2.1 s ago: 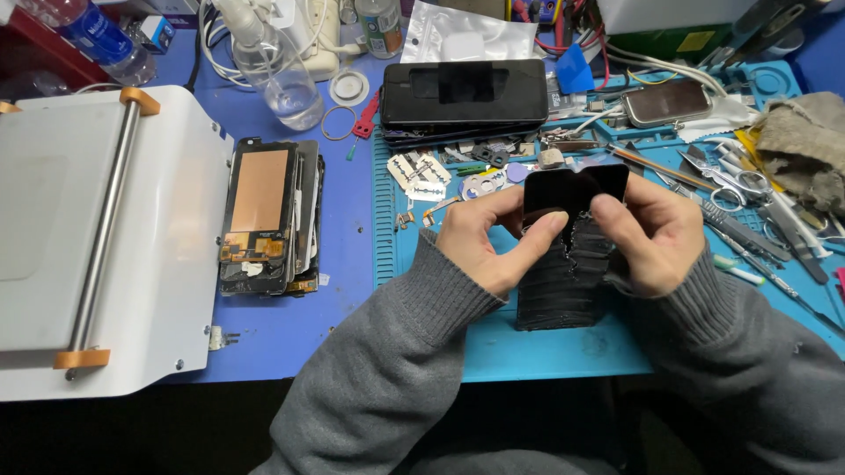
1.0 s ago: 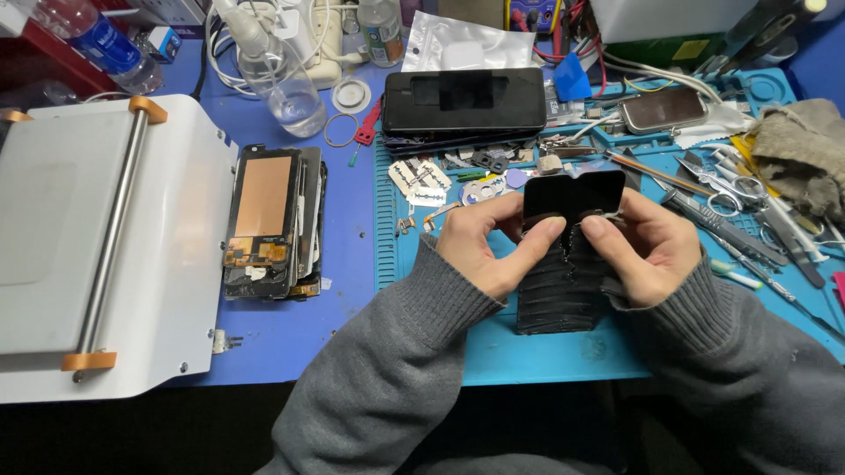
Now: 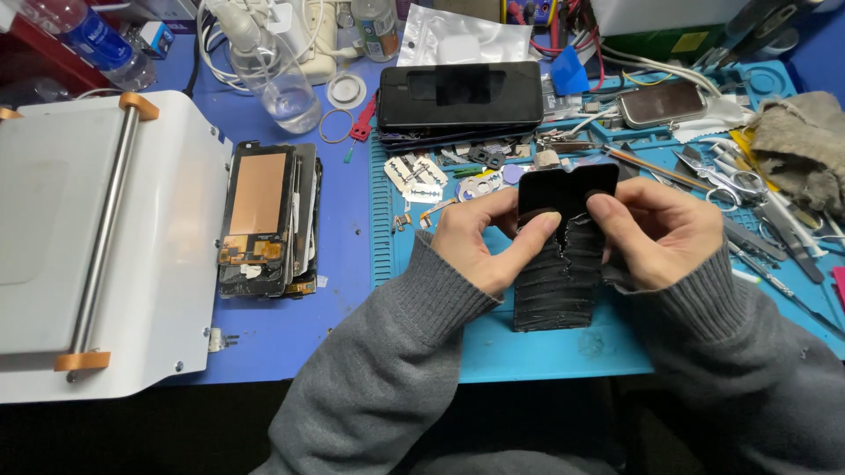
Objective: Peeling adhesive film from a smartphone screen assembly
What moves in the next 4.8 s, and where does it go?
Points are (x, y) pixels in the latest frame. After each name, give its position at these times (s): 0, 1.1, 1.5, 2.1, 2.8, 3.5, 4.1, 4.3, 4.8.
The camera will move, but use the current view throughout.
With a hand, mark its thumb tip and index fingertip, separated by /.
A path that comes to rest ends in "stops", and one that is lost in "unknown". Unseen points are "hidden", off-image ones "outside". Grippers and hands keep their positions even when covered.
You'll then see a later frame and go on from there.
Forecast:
right hand: (597, 202)/(595, 216) (607, 199)/(602, 213) (600, 222)/(593, 214) (598, 225)/(583, 207) (633, 208)/(601, 210) (607, 196)/(611, 220) (608, 191)/(610, 196) (612, 219)/(613, 228) (612, 214)/(615, 218)

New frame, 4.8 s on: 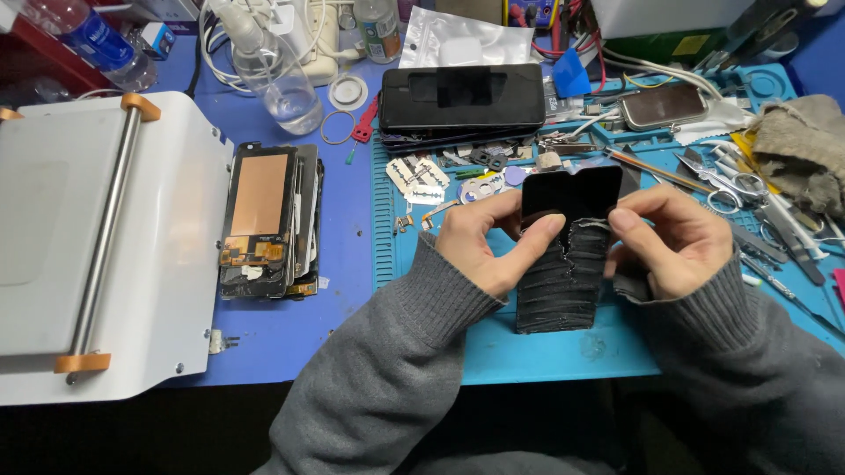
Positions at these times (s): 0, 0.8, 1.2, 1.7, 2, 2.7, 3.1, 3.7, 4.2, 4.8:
right hand: (616, 213)/(618, 218) (619, 185)/(622, 196) (611, 205)/(590, 200) (618, 220)/(585, 233) (605, 217)/(587, 228) (581, 223)/(572, 196) (594, 212)/(589, 225) (594, 217)/(590, 217) (605, 231)/(576, 200) (598, 238)/(571, 209)

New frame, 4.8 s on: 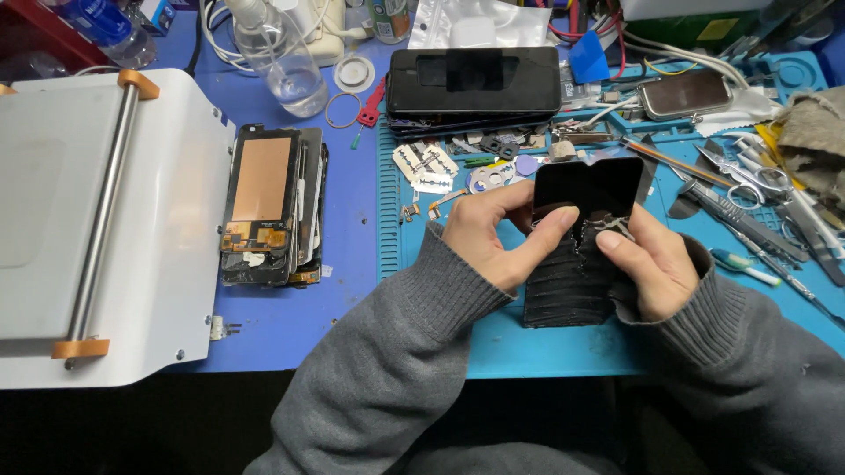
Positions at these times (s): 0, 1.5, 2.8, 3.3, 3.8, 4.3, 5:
left hand: (568, 214)/(542, 232) (567, 210)/(540, 235) (566, 212)/(537, 234) (562, 209)/(553, 226) (577, 202)/(563, 213) (582, 237)/(573, 182) (569, 227)/(565, 215)
right hand: (612, 229)/(584, 198) (608, 216)/(605, 215) (624, 230)/(615, 217) (583, 216)/(581, 191) (577, 221)/(575, 191) (593, 218)/(581, 176) (584, 228)/(578, 191)

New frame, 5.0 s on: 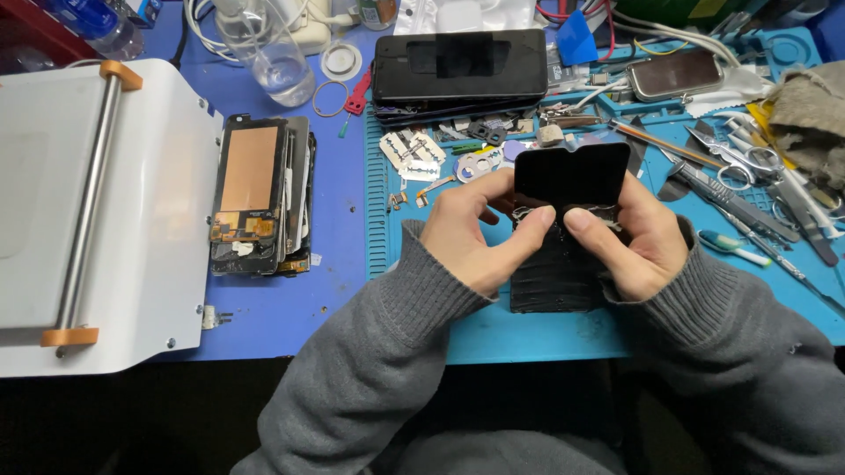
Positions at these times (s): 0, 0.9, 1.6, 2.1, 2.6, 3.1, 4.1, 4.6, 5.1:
black smartphone screen panel: (564, 227) (562, 212) (565, 210) stops
left hand: (551, 208)/(548, 196) (547, 208)/(542, 198) (544, 204)/(532, 202) (543, 194)/(528, 205) (539, 186)/(529, 196) (532, 200)/(528, 191) (532, 195)/(526, 199) (538, 190)/(527, 201) (527, 206)/(525, 188)
right hand: (570, 211)/(564, 174) (581, 206)/(576, 171) (582, 205)/(573, 163) (586, 204)/(577, 163) (588, 207)/(584, 159) (589, 207)/(586, 162) (587, 204)/(586, 157) (591, 204)/(591, 160) (588, 203)/(582, 157)

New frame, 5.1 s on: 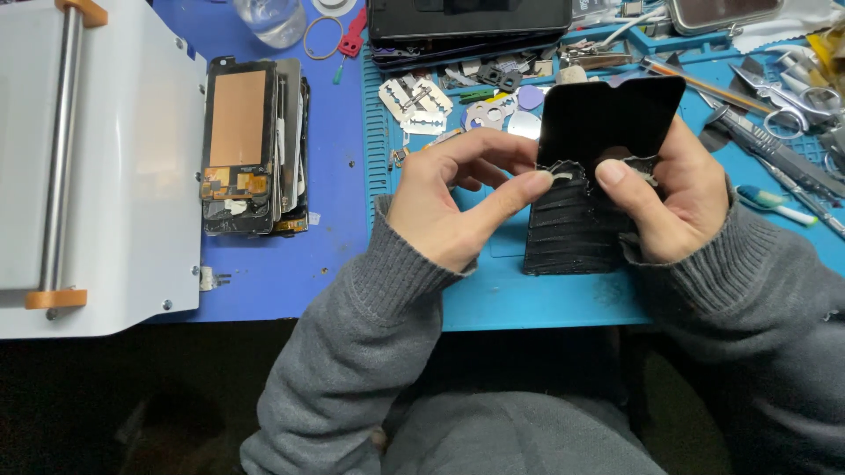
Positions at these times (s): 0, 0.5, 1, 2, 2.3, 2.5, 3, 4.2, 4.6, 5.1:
black smartphone screen panel: (591, 175) (590, 172) (592, 163) (603, 155) (607, 152) (604, 161) (617, 150) (577, 158) (584, 169) (581, 164)
left hand: (541, 173)/(539, 152) (540, 161)/(537, 168) (540, 165)/(502, 98) (634, 357)/(641, 359) (644, 347)/(655, 348) (645, 338)/(653, 347) (658, 311)/(668, 329) (545, 153)/(537, 159) (553, 167)/(549, 173) (548, 166)/(555, 158)
right hand: (613, 165)/(606, 109) (609, 159)/(604, 124) (608, 147)/(611, 114) unknown

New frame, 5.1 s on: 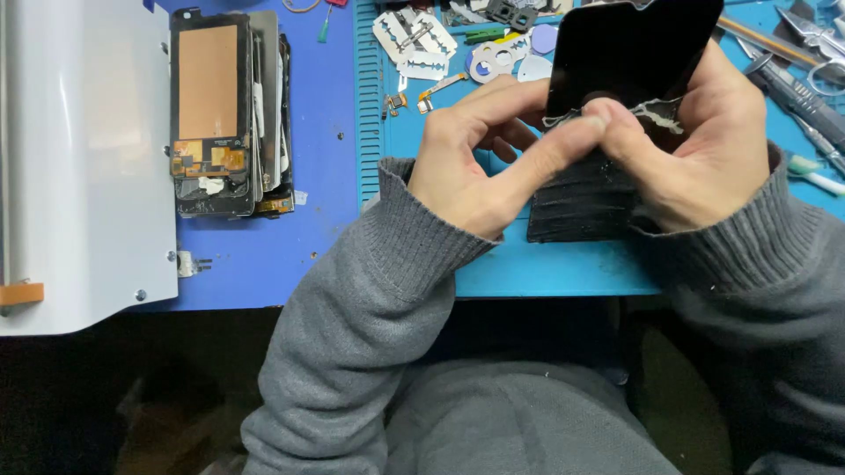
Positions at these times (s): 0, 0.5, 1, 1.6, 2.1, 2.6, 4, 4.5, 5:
left hand: (573, 120)/(580, 111) (579, 122)/(590, 103) (578, 104)/(581, 112) (569, 101)/(584, 105) (564, 135)/(584, 92) (578, 114)/(583, 89) (574, 113)/(583, 87) (555, 107)/(568, 61) (541, 129)/(550, 96)
right hand: (596, 105)/(624, 59) (624, 90)/(624, 58) (596, 125)/(628, 52) (591, 119)/(622, 54) (593, 103)/(619, 59) (611, 130)/(621, 52) (590, 130)/(615, 61) (581, 119)/(612, 46) (585, 119)/(611, 52)

